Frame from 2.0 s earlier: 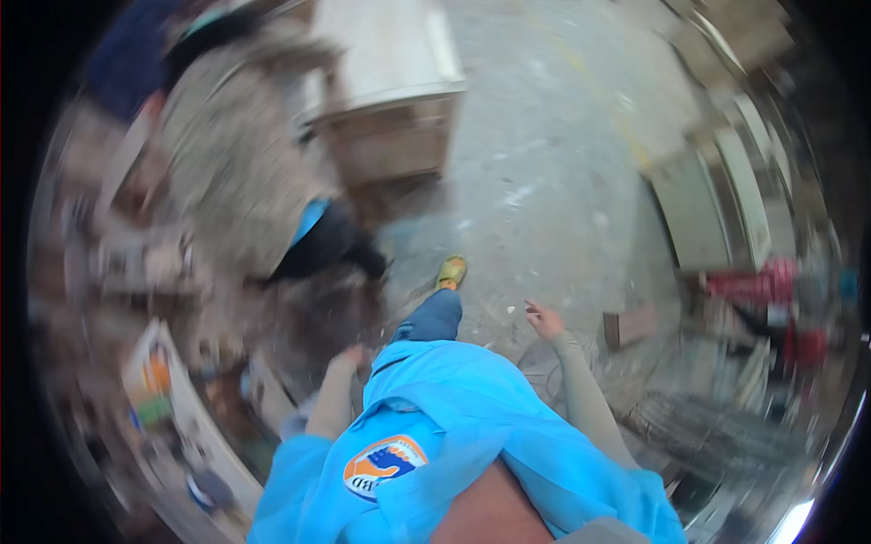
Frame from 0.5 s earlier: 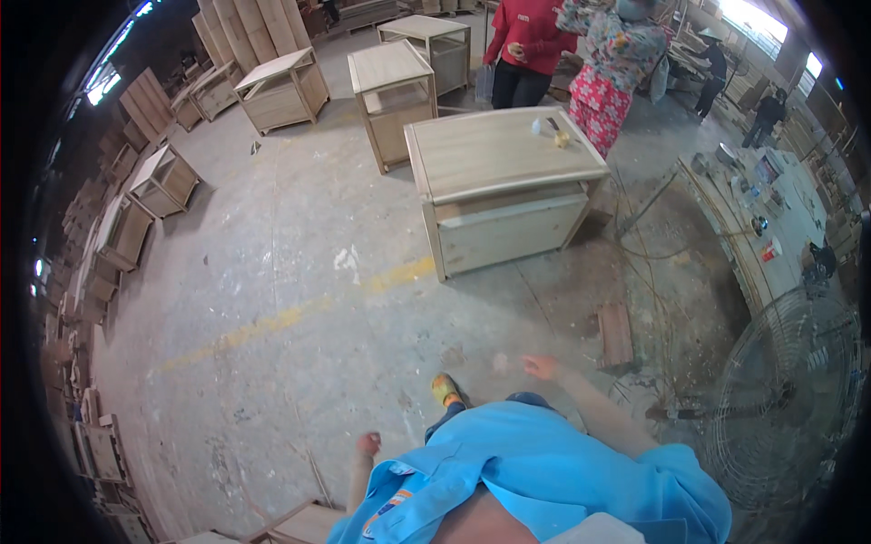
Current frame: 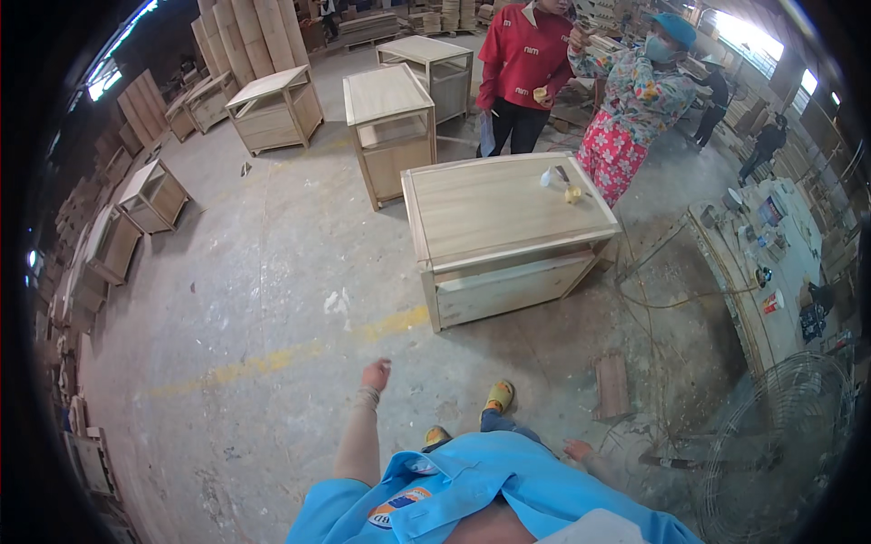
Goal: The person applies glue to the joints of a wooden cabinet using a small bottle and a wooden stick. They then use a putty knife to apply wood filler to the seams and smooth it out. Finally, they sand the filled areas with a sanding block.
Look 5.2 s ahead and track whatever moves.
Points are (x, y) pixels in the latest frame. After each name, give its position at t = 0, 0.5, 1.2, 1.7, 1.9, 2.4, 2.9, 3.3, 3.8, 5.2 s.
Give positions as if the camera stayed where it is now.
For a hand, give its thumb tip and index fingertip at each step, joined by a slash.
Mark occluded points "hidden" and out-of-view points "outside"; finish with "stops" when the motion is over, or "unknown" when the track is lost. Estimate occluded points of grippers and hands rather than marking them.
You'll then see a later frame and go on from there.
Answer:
small white glue bottle: (546, 178) (546, 178) (546, 178) (546, 178) (546, 178) (546, 178) (546, 178) (546, 178) (546, 178) (458, 306)
metal bowl of beige filler powder: (713, 218) (713, 218) (713, 218) (713, 218) (713, 218) hidden hidden hidden (659, 248) (554, 223)
left hand: (390, 368)/(391, 364) (394, 376)/(391, 379) (468, 222)/(472, 219) (501, 221)/(502, 214) (511, 226)/(511, 220) (509, 243)/(505, 237) (511, 250)/(504, 247) (517, 237)/(514, 232) (543, 205)/(531, 191) (465, 329)/(452, 322)
right hand: (564, 447)/(565, 439) (591, 352)/(591, 347) (605, 343)/(608, 337) (662, 302)/(661, 305) (705, 268)/(701, 271) (705, 222)/(701, 225) (635, 196)/(634, 200) (650, 219)/(649, 222) (667, 269)/(662, 274) (559, 245)/(554, 249)

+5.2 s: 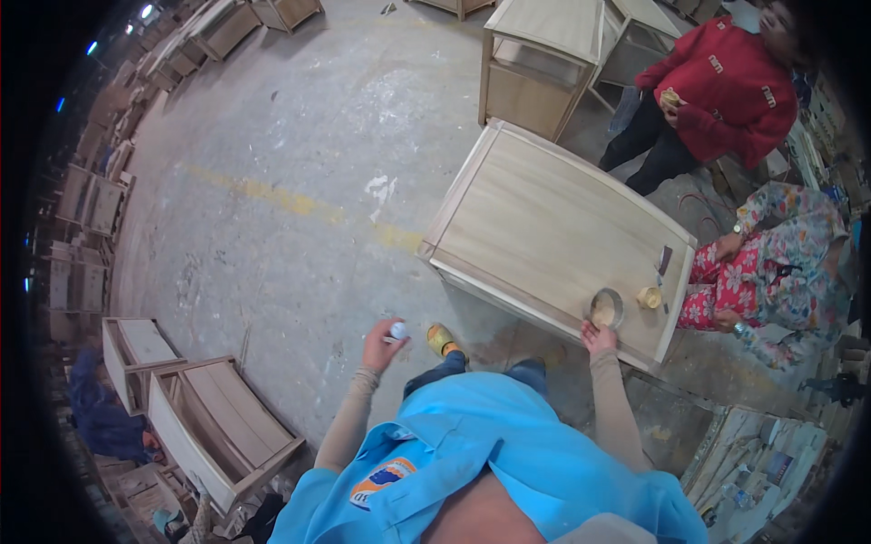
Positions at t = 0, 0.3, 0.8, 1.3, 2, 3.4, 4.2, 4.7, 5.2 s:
small white glue bottle: (397, 332) (298, 295) (236, 228) (221, 172) (286, 14) outside outside outside outside
metal bowl of beige filler powder: (604, 309) (516, 253) (387, 163) (342, 112) (426, 105) outside outside outside outside
left hand: (408, 342)/(402, 325) (322, 304)/(313, 292) (255, 245)/(252, 240) (237, 189)/(234, 190) (298, 29)/(297, 29) outside outside outside outside
right hand: (598, 321)/(591, 320) (524, 272)/(515, 271) (403, 185)/(400, 184) (352, 124)/(353, 128) (430, 120)/(430, 126) outside/(492, 3) outside outside outside

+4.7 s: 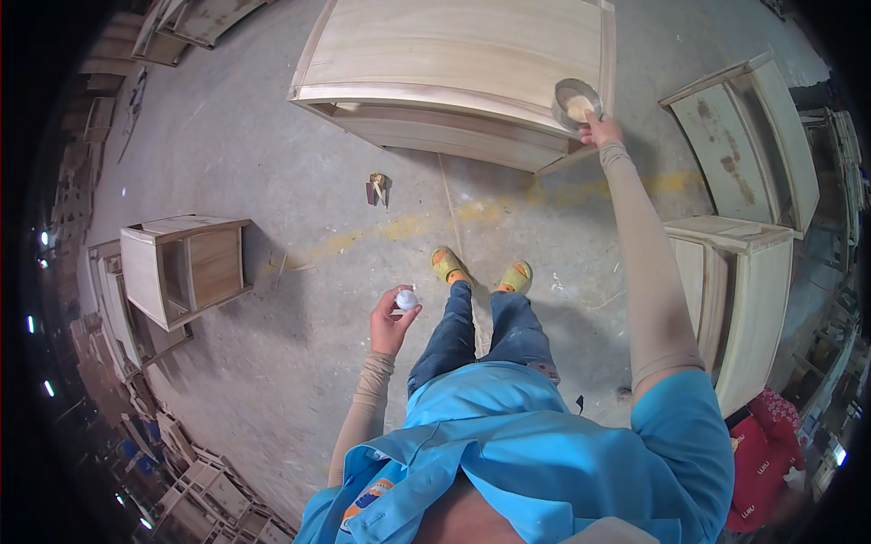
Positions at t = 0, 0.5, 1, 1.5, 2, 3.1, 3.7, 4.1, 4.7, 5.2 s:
small white glue bottle: (406, 299) (433, 307) (448, 302) (451, 280) (507, 259) (506, 193) stops
left hand: (418, 309)/(410, 290) (447, 314)/(437, 297) (460, 309)/(450, 291) (464, 286)/(453, 270) (519, 262)/(509, 251) (515, 196)/(507, 188) stops
right hand: (588, 117)/(592, 118) (586, 98)/(588, 96) (583, 96)/(582, 97) (581, 92)/(584, 89) (614, 199)/(611, 196) (540, 170)/(539, 171) (542, 170)/(541, 168) (533, 171)/(536, 165) (525, 172)/(527, 172) (522, 165)/(531, 170)

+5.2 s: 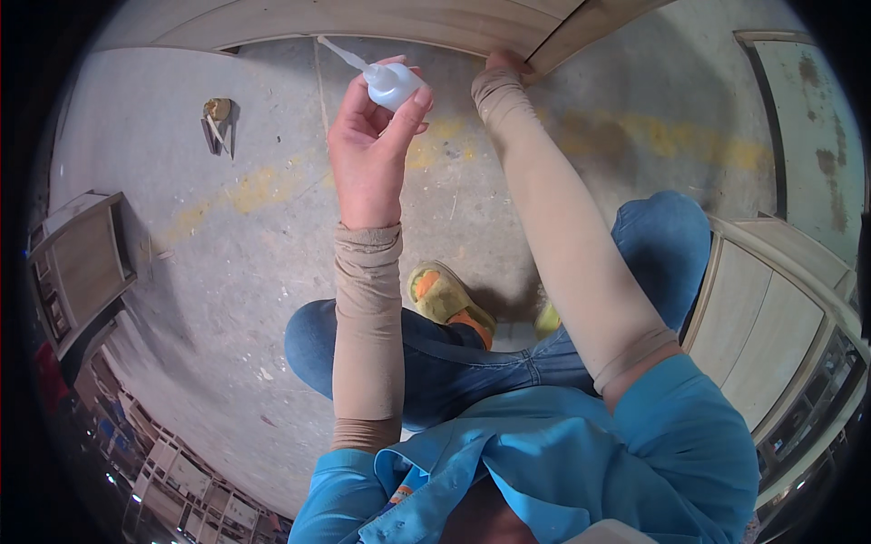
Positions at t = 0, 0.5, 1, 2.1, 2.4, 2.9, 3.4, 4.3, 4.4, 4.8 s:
small white glue bottle: (392, 86) (389, 89) (398, 86) (491, 112) (490, 112) (482, 99) (483, 95) (486, 84) stops
left hand: (416, 96)/(396, 66) (420, 94)/(400, 64) (428, 92)/(409, 62) (502, 111)/(490, 105) (492, 105)/(484, 106) (487, 91)/(475, 94) (491, 87)/(476, 88) (499, 81)/(477, 76) stops
right hand: (491, 66)/(509, 77) (489, 62)/(497, 60) (494, 73)/(510, 61) (622, 31)/outside (620, 33)/outside (647, 38)/(654, 6) (648, 40)/(649, 12) (643, 47)/(646, 15) stops

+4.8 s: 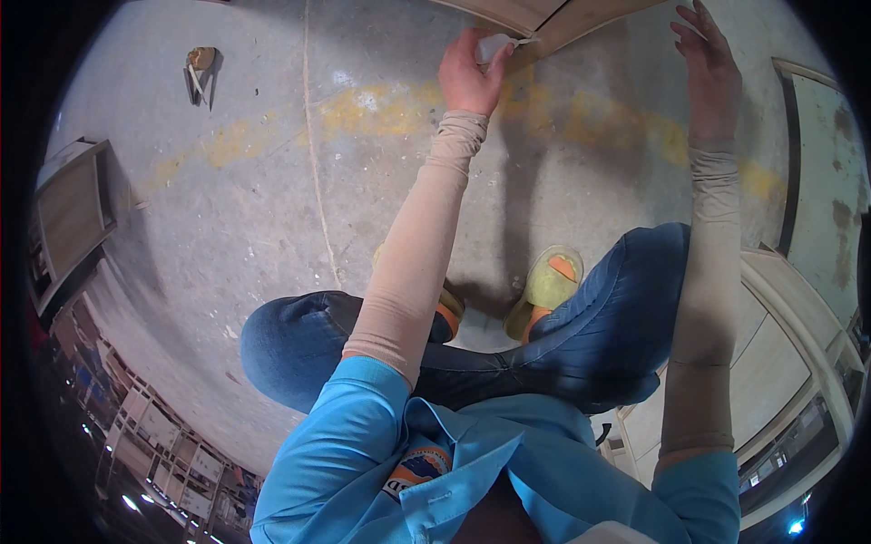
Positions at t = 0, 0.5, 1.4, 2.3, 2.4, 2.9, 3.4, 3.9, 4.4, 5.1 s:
small white glue bottle: (494, 48) (498, 48) (498, 45) (526, 61) (525, 62) (560, 71) (568, 74) (543, 89) (520, 124) (413, 181)
thin metal knife: (197, 86) (197, 86) (197, 86) (197, 86) (197, 86) (197, 86) (197, 86) (197, 86) (198, 80) (252, 145)
left hand: (510, 47)/(487, 35) (514, 49)/(490, 36) (509, 46)/(486, 33) (512, 50)/(521, 53) (513, 51)/(523, 54) (540, 60)/(555, 65) (546, 60)/(564, 68) (353, 80)/(355, 86) (224, 88)/(213, 76) (266, 151)/(252, 137)
right hand: (688, 44)/(698, 11) (688, 41)/(694, 10) (671, 55)/(666, 33) (600, 71)/(602, 65) (601, 68)/(604, 63) (625, 45)/(619, 47) (615, 56)/(603, 53) (568, 61)/(549, 66) (555, 111)/(538, 111) (413, 174)/(406, 176)

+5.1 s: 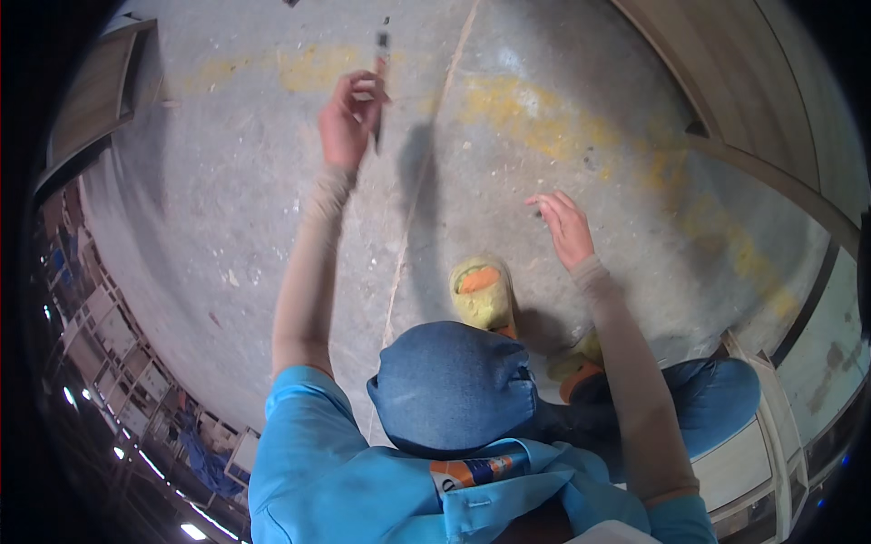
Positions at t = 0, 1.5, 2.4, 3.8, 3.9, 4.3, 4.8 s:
small white glue bottle: (542, 212) (540, 220) (597, 225) hidden hidden hidden (601, 242)
thin metal knife: (380, 90) (491, 199) (534, 219) (524, 223) (525, 224) (548, 220) (471, 211)
left hand: (378, 101)/(368, 76) (487, 203)/(480, 193) (548, 201)/(539, 196) (530, 213)/(523, 213) (531, 214)/(524, 214) (530, 216)/(526, 214) (461, 212)/(454, 203)
right hand: (546, 206)/(534, 202) (523, 209)/(517, 207) (601, 210)/(593, 207) (550, 220)/(556, 218) (550, 221)/(556, 218) (552, 218)/(554, 217) (584, 230)/(588, 226)

